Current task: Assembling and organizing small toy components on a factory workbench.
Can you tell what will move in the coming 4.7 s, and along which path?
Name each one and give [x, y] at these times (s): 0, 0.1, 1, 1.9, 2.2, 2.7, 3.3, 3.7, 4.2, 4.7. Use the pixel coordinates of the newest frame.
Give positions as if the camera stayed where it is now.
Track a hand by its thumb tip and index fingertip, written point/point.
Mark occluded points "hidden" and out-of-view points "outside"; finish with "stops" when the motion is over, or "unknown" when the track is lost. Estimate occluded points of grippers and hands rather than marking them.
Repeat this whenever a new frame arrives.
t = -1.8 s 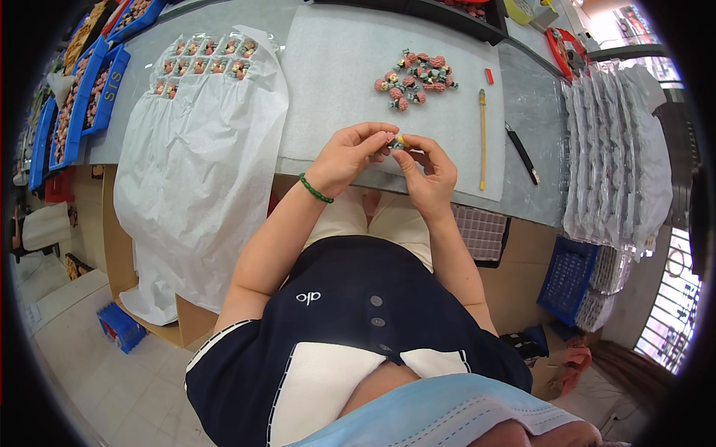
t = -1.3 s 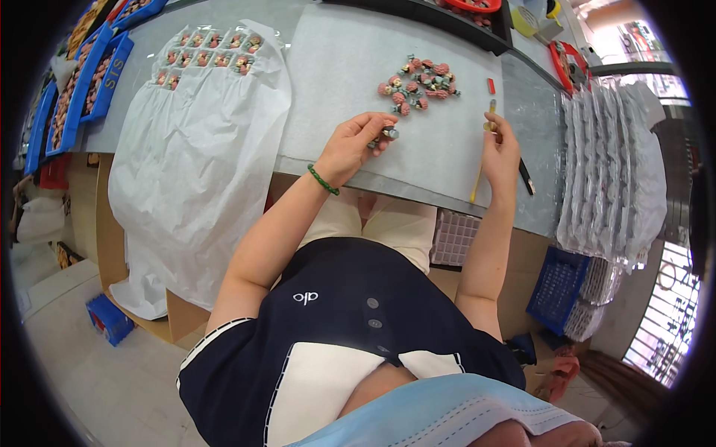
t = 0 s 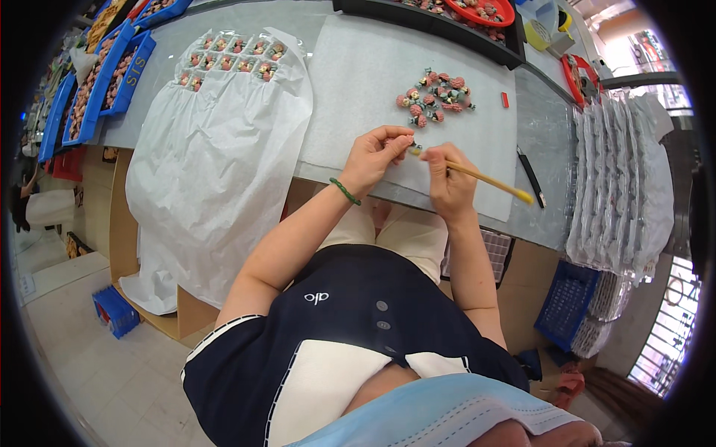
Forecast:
yellow-handled brush: [472, 173] [458, 180] [459, 201] [480, 167] stops
pink-haired figurine: [413, 146] [408, 143] [394, 148] [415, 140] [392, 160] [353, 149] hidden hidden hidden hidden
pink-haired figurine: [404, 101] [404, 101] [404, 101] [404, 101] [404, 101] [404, 101] [404, 101] [404, 101] [394, 97] [394, 153]
left hand: [404, 139]/[411, 134] [400, 139]/[407, 134] [389, 140]/[397, 137] [389, 135]/[405, 123] [386, 145]/[392, 128] [349, 150]/[349, 118] [214, 81]/[205, 64] [259, 70]/[242, 49] [403, 106]/[398, 93] [391, 145]/[400, 138]
right hand: [427, 150]/[425, 157] [426, 147]/[425, 152] [421, 168]/[417, 169] [420, 145]/[422, 131] [397, 149]/[398, 142] [378, 140]/[375, 144] [386, 151]/[384, 152] [393, 155]/[393, 155] [398, 158]/[397, 157] [404, 160]/[404, 150]

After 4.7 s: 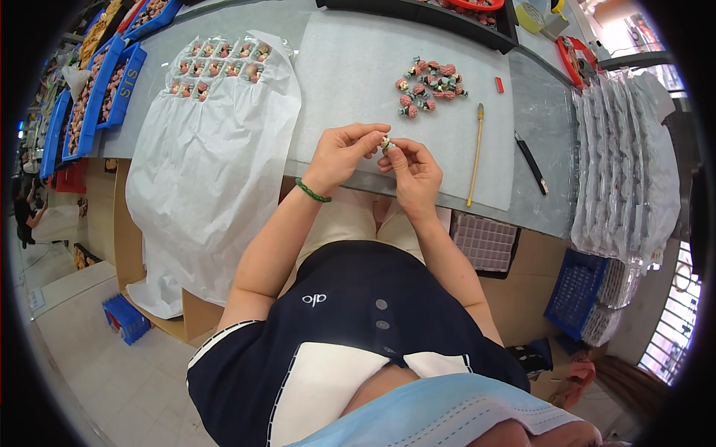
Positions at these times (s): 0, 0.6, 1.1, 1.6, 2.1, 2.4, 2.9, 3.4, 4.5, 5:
yellow-handled brush: [477, 154] [477, 154] [477, 154] [477, 154] [478, 155] [479, 155] [479, 131] [457, 122] [492, 149] [494, 153]
small yellow putty lump: hidden hidden [393, 142] [398, 115] [454, 126] [482, 133] [444, 134] hidden hidden [397, 99]
pink-haired figurine: [385, 144] [386, 146] [386, 145] [376, 138] [372, 134] [392, 135] [395, 136] [398, 136] [385, 131] [359, 143]
pink-haired figurine: hidden hidden hidden hidden hidden [407, 109] [407, 109] [407, 109] [407, 109] [401, 124]
left hand: [378, 136]/[387, 128] [373, 132]/[384, 131] [371, 133]/[385, 126] [363, 128]/[374, 118] [357, 126]/[369, 118] [376, 127]/[390, 119] [383, 130]/[393, 124] [383, 133]/[392, 123] [367, 123]/[382, 118] [359, 120]/[374, 116]
right hand: [392, 151]/[392, 140] [395, 150]/[388, 142] [386, 156]/[391, 144] [399, 129]/[401, 113] [446, 126]/[451, 106] [478, 140]/[483, 120] [452, 122]/[442, 116] [422, 117]/[418, 119] [495, 137]/[487, 111] [397, 115]/[401, 107]

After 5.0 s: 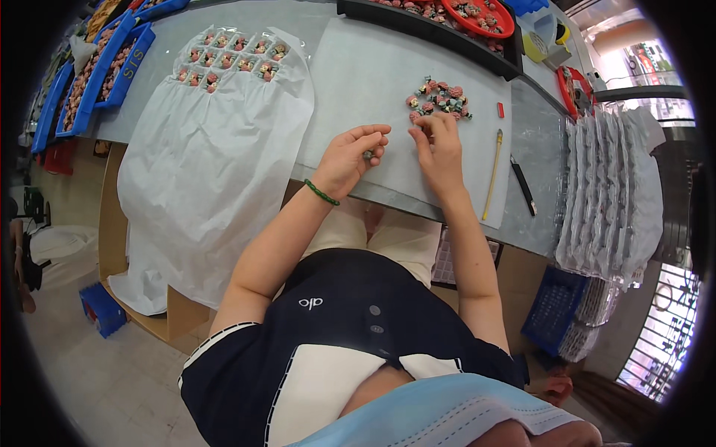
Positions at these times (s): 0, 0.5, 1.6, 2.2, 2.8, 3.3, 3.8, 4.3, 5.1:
small yellow putty lump: [413, 116] hidden hidden [397, 148] [419, 140] [443, 128] [423, 149] [419, 150] hidden
pink-haired figurine: [410, 140] [403, 155] [392, 159] [271, 81] hidden hidden hidden hidden hidden
pink-haired figurine: hidden [433, 122] [433, 122] [433, 122] [433, 122] [441, 133] [413, 148] [408, 149] [381, 149]
left hand: [377, 133]/[390, 130] [393, 143]/[403, 149] [394, 156]/[396, 140] [280, 91]/[275, 72] [251, 94]/[232, 74] [370, 124]/[372, 106] [407, 138]/[413, 133] [402, 140]/[409, 133] [388, 130]/[398, 125]
right hand: [412, 132]/[417, 124] [411, 165]/[409, 154] [403, 166]/[403, 155] [405, 151]/[399, 145] [422, 147]/[422, 140] [437, 142]/[441, 127] [417, 157]/[420, 143] [412, 157]/[419, 144] [421, 118]/[426, 108]

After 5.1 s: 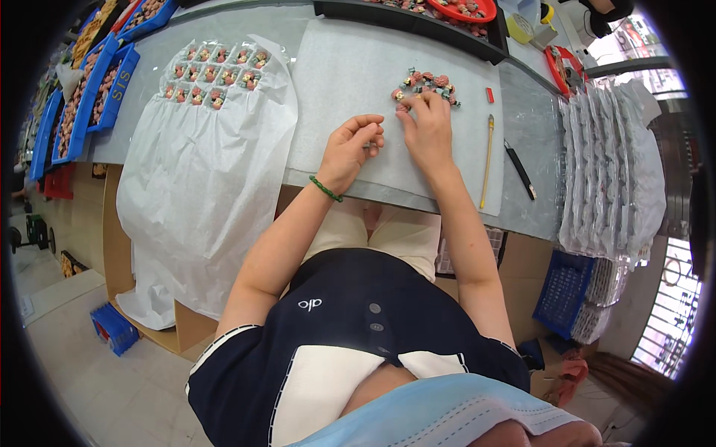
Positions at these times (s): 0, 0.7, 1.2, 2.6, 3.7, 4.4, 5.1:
small yellow putty lump: hidden hidden [406, 136] [393, 140] [401, 107] [415, 111] [428, 115]
pink-haired figurine: [403, 108] [387, 138] [389, 140] hidden hidden hidden hidden
pink-haired figurine: [398, 95] [398, 95] [398, 95] [398, 95] [393, 110] [395, 138] [396, 139]
left hand: [372, 124]/[382, 118] [382, 131]/[390, 128] [382, 138]/[389, 126] [264, 96]/[258, 77] [370, 119]/[370, 111] [390, 132]/[398, 125] [389, 130]/[398, 121]
right hand: [405, 109]/[409, 99] [397, 138]/[393, 133] [393, 149]/[410, 127] [403, 138]/[397, 129] [391, 116]/[399, 97] [399, 150]/[406, 138] [429, 121]/[433, 112]

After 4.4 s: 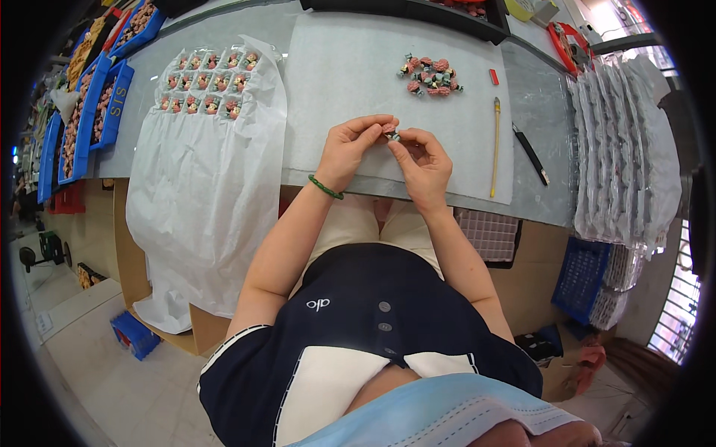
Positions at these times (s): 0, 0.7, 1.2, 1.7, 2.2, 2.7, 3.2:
yellow-handled brush: [496, 146] [496, 146] [500, 150] [467, 130] [459, 112] [485, 146] [500, 136]
small yellow putty lump: [408, 102] [423, 104] [505, 124] [418, 135] [418, 130] hidden hidden
pink-haired figurine: [390, 132] [392, 133] [383, 131] [379, 133] [378, 134] [378, 134] [369, 136]
left hand: [383, 127]/[391, 118] [381, 125]/[391, 114] [371, 123]/[383, 113] [368, 127]/[379, 117] [368, 128]/[379, 118] [370, 127]/[380, 118] [367, 121]/[380, 112]
right hand: [394, 146]/[401, 132] [425, 111]/[428, 101] [501, 131]/[505, 113] [429, 119]/[414, 115] [423, 111]/[412, 118] [483, 123]/[483, 111] [429, 95]/[423, 80]

